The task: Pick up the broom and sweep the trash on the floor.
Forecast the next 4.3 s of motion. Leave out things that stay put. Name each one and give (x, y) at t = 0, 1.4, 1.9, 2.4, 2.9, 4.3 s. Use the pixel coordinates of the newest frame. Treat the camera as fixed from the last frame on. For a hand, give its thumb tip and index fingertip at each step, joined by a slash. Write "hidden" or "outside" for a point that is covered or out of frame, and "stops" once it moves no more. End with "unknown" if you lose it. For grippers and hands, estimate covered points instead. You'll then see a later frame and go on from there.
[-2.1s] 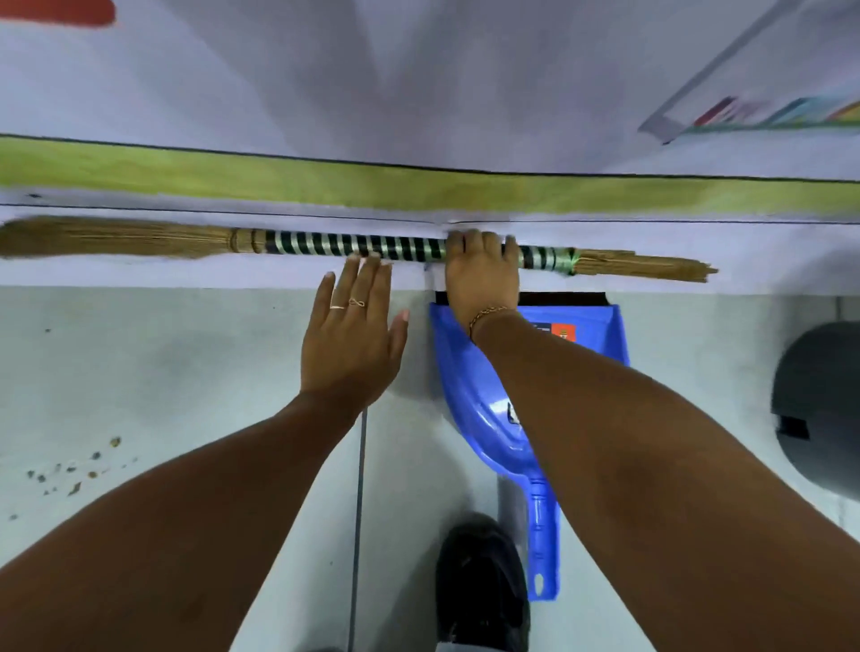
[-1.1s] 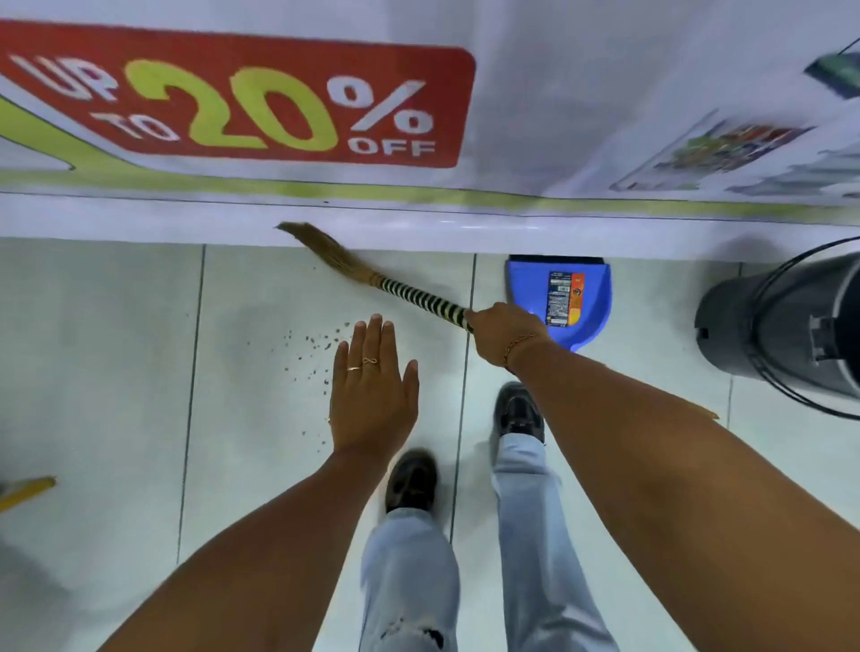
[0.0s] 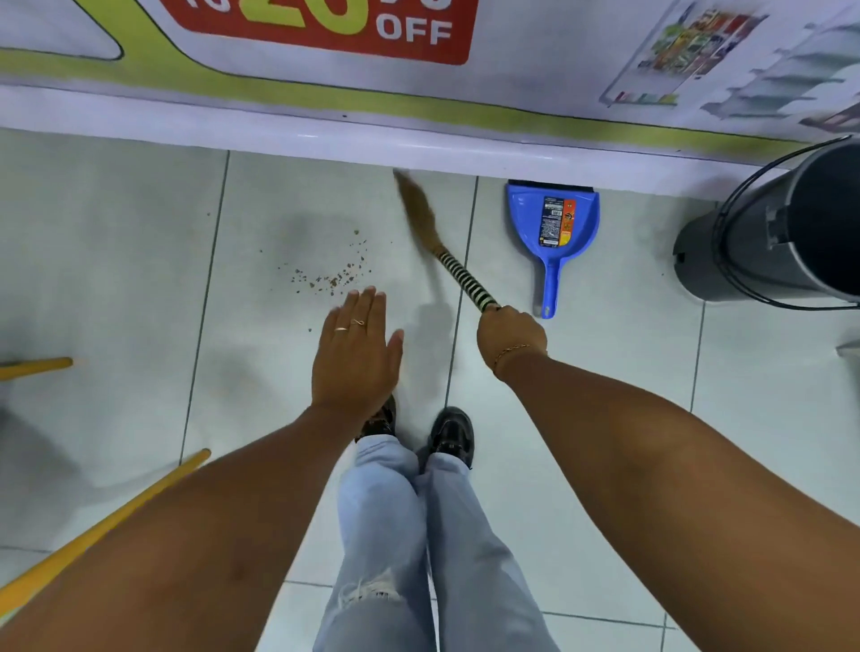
straw broom with striped handle: (470, 285) (252, 467) (211, 448) (197, 535) (163, 480) (252, 374)
pile of brown crumbs: (333, 276) (327, 290) (302, 289) (305, 298) (294, 292) (296, 281)
left hand: (395, 333)/(373, 305) (183, 494)/(190, 448) (130, 487)/(134, 437) (138, 514)/(137, 461) (106, 517)/(102, 466) (244, 403)/(225, 377)
right hand: (499, 319)/(500, 316) (289, 492)/(301, 488) (259, 491)/(281, 462) (221, 555)/(234, 560) (200, 508)/(216, 494) (332, 450)/(323, 412)

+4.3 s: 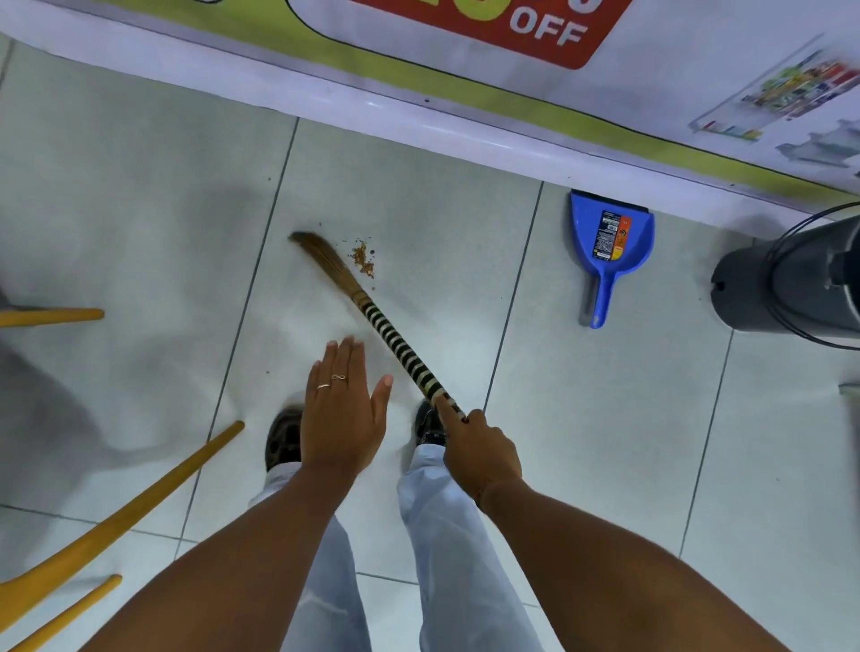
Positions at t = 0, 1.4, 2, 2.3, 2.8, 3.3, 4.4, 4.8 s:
straw broom with striped handle: (398, 347) (319, 351) (276, 374) (277, 358) (372, 316) (413, 311) (558, 287) (801, 306)
pile of brown crumbs: (363, 258) (360, 258) (362, 257) (352, 250) stops
left hand: (382, 375)/(348, 347) (231, 352)/(218, 310) (190, 334)/(180, 296) (193, 331)/(185, 290) (276, 348)/(262, 313) (375, 310)/(351, 283) (489, 302)/(452, 275) (728, 304)/(681, 289)
right hand: (444, 432)/(430, 393) (277, 438)/(308, 415) (255, 414)/(261, 420) (259, 399)/(265, 400) (358, 383)/(378, 364) (432, 364)/(433, 349) (570, 376)/(576, 380) (780, 362)/(765, 381)

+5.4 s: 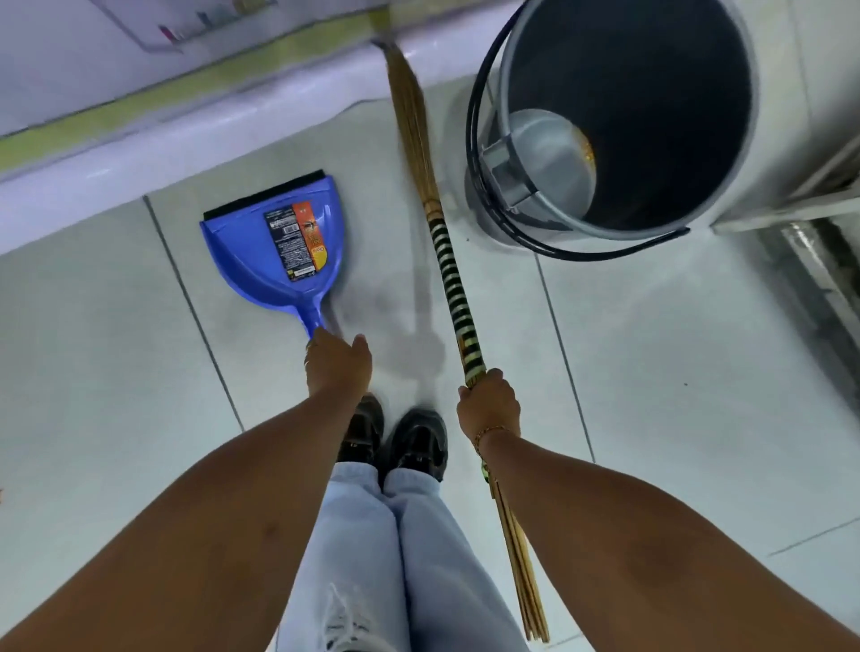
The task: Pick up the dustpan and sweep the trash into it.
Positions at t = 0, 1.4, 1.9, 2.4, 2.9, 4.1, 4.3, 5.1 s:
straw broom with striped handle: (453, 285) (251, 646) outside outside (61, 561) (147, 560) (117, 495) (138, 546)
blue plastic dustpan: (281, 251) (183, 478) outside outside outside outside outside outside
left hand: (355, 335)/(317, 331) outside outside outside outside outside outside outside
right hand: (465, 383)/(482, 380) outside outside outside (79, 611)/(102, 577) (164, 605)/(170, 582) (139, 547)/(148, 527) (165, 600)/(161, 581)

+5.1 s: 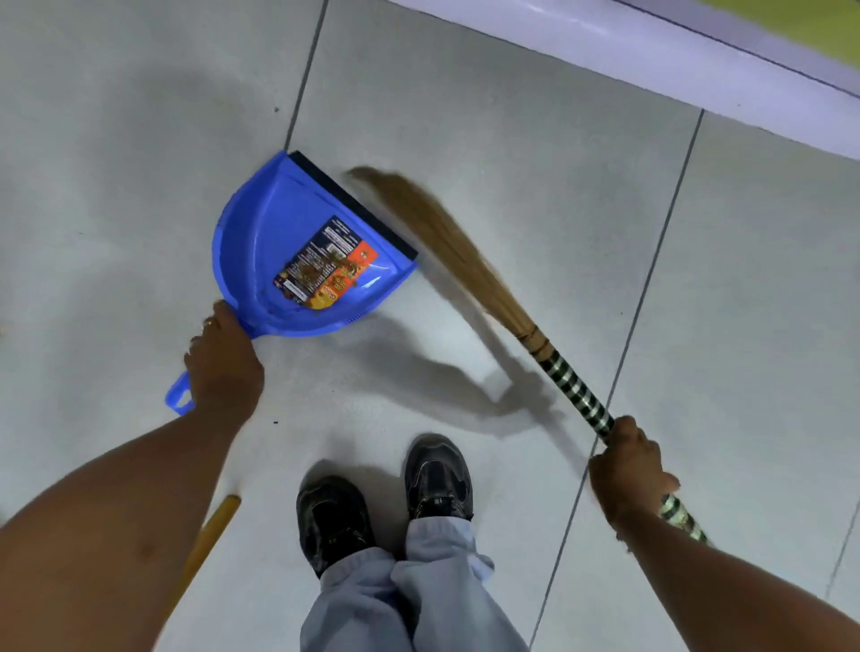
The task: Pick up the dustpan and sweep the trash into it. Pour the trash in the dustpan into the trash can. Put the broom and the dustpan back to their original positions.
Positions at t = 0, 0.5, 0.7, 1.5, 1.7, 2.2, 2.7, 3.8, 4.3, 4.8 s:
straw broom with striped handle: (578, 394) outside outside outside outside outside outside outside outside outside
blue plastic dustpan: (305, 255) (583, 292) outside outside outside outside outside outside (774, 205) outside
pile of brown crumbs: (318, 272) (538, 302) (760, 290) outside outside hidden hidden hidden hidden hidden
left hand: (232, 358)/(216, 308) (480, 494)/(449, 423) (848, 525)/(818, 411) outside outside outside outside outside/(854, 224) (740, 256)/(720, 235) outside
right hand: (619, 466)/(610, 443) (829, 559)/(853, 487) outside outside outside outside outside outside (845, 114)/(809, 101) outside

